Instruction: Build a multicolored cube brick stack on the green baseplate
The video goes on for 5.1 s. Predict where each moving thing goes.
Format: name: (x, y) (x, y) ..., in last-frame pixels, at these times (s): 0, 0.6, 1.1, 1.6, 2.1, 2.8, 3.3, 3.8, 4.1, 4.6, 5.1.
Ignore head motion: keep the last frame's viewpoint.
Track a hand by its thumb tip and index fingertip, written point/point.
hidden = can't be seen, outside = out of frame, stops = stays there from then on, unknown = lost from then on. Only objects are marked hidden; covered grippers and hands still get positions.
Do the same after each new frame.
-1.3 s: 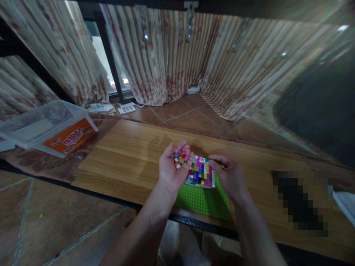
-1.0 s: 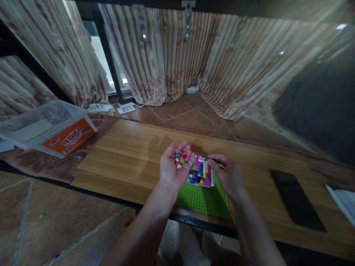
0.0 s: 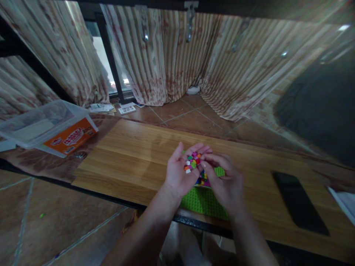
handful of small colored bricks: (192, 162) (192, 161) (186, 158) (185, 158) stops
small pink brick: hidden (198, 163) (214, 157) (213, 161) (208, 161) stops
small white brick: (188, 171) (188, 171) (182, 168) stops
left hand: (183, 143)/(202, 145) (181, 143)/(200, 142) (174, 141)/(192, 139) (174, 141)/(190, 140) (174, 141)/(190, 140) (174, 141)/(191, 140) (174, 141)/(190, 140) (175, 141)/(190, 141) (174, 141)/(190, 141) stops
right hand: (204, 164)/(202, 158) (202, 165)/(198, 163) (215, 160)/(214, 156) (216, 163)/(211, 162) (209, 163)/(206, 162) (209, 163)/(205, 162) (205, 162)/(206, 158) (205, 162)/(208, 156) (204, 162)/(207, 156) (206, 162)/(204, 159) (206, 162)/(205, 161)

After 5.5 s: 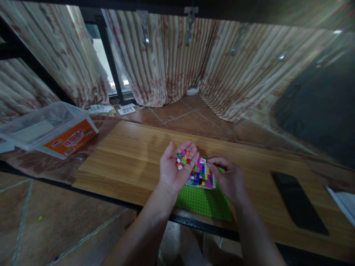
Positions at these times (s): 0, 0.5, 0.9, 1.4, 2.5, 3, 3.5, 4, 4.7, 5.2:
small red brick: (189, 161) (189, 162) (189, 162) (191, 162) (223, 153) (213, 159) (205, 160) (204, 160) hidden hidden
left hand: (173, 143)/(187, 141) (174, 143)/(187, 141) (174, 143)/(188, 142) (175, 143)/(191, 142) (172, 142)/(189, 141) (171, 142)/(187, 140) (171, 142)/(186, 140) (171, 142)/(187, 140) (173, 142)/(190, 141) (177, 143)/(195, 144)
right hand: (209, 163)/(207, 163) (208, 163)/(209, 162) (206, 163)/(209, 162) (214, 160)/(215, 159) (225, 156)/(221, 151) (214, 161)/(211, 159) (205, 161)/(204, 161) (204, 161)/(204, 160) (201, 164)/(199, 163) (186, 172)/(182, 170)

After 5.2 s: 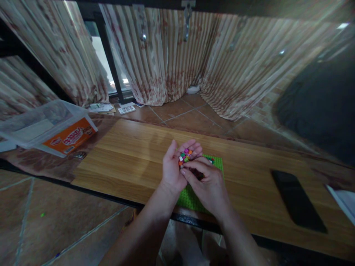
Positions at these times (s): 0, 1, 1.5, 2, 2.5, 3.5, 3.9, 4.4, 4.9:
handful of small colored bricks: (185, 156) (177, 156) (177, 156) (179, 157) (178, 156) (184, 156) (175, 152) (167, 145) (174, 151)
small white brick: (181, 168) (204, 159) (203, 159) hidden hidden hidden hidden hidden hidden
small lime green brick: (186, 159) (183, 157) (183, 157) (185, 159) (185, 158) (192, 159) (223, 151) (208, 151) (209, 151)
small yellow brick: hidden hidden hidden (182, 159) (181, 158) (188, 159) (179, 154) (171, 148) hidden
left hand: (175, 141)/(193, 142) (167, 142)/(178, 141) (167, 143)/(177, 141) (169, 142)/(181, 141) (169, 142)/(180, 141) (172, 140)/(191, 139) (166, 140)/(177, 137) (162, 135)/(170, 133) (175, 141)/(183, 141)
right hand: (184, 170)/(180, 168) (206, 159)/(204, 159) (206, 159)/(203, 160) (204, 157)/(203, 157) (203, 158)/(203, 158) (192, 162)/(189, 160) (222, 152)/(220, 151) (210, 152)/(206, 150) (210, 150)/(206, 149)

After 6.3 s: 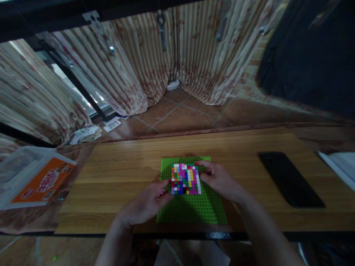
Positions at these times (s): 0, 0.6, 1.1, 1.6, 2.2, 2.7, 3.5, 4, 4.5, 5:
handful of small colored bricks: hidden hidden hidden (161, 165) (168, 165) (152, 163) stops
multicolored brick stack: (185, 180) (178, 172) stops
small yellow brick: hidden hidden hidden (166, 166) (179, 165) (200, 157) (193, 164) (190, 167) (194, 167) (194, 168)
left hand: (173, 197)/(175, 190) (169, 167)/(172, 169) (147, 156)/(150, 149) (141, 156)/(154, 143) (149, 153)/(167, 142) (135, 155)/(148, 145) (134, 157)/(145, 147) stops
right hand: (200, 177)/(190, 169) (198, 182)/(191, 184) (201, 169)/(194, 173) (195, 163)/(191, 165) (181, 167)/(179, 169) (200, 158)/(196, 154) (195, 163)/(193, 165) (189, 167)/(188, 170) (194, 167)/(188, 168) (194, 171)/(193, 171)

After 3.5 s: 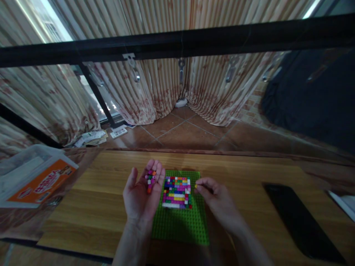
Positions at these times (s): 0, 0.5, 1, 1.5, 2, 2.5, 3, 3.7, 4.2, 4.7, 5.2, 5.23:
small yellow brick: (196, 186) (192, 188) (196, 189) (196, 191) (192, 193) stops
left hand: (138, 170)/(150, 162) (139, 170)/(151, 163) (140, 170)/(151, 163) (140, 170)/(151, 162) (140, 169)/(151, 163) (140, 169)/(152, 163) (140, 169)/(152, 163) (141, 169)/(152, 163) (141, 169)/(152, 163) (144, 170)/(153, 165) (147, 171)/(153, 167) (147, 171)/(153, 167)
right hand: (198, 185)/(195, 186) (191, 189)/(189, 191) (196, 189)/(190, 189) (196, 194)/(195, 193) (193, 196)/(191, 194) (192, 197)/(191, 193) (192, 196)/(192, 193) (193, 196)/(192, 194) (193, 196)/(191, 195) (193, 193)/(191, 195) (194, 192)/(195, 200) (194, 192)/(195, 200)

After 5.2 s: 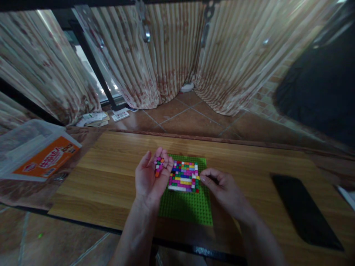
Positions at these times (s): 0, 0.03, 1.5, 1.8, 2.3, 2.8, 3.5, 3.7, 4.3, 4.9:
right hand: (201, 176)/(201, 184) (201, 176)/(201, 185) (195, 175)/(196, 183) (195, 175)/(196, 183) (195, 175)/(198, 183) (194, 174)/(199, 183) (190, 172)/(192, 173) (192, 172)/(193, 174) (190, 172)/(194, 172) (188, 195)/(195, 169)

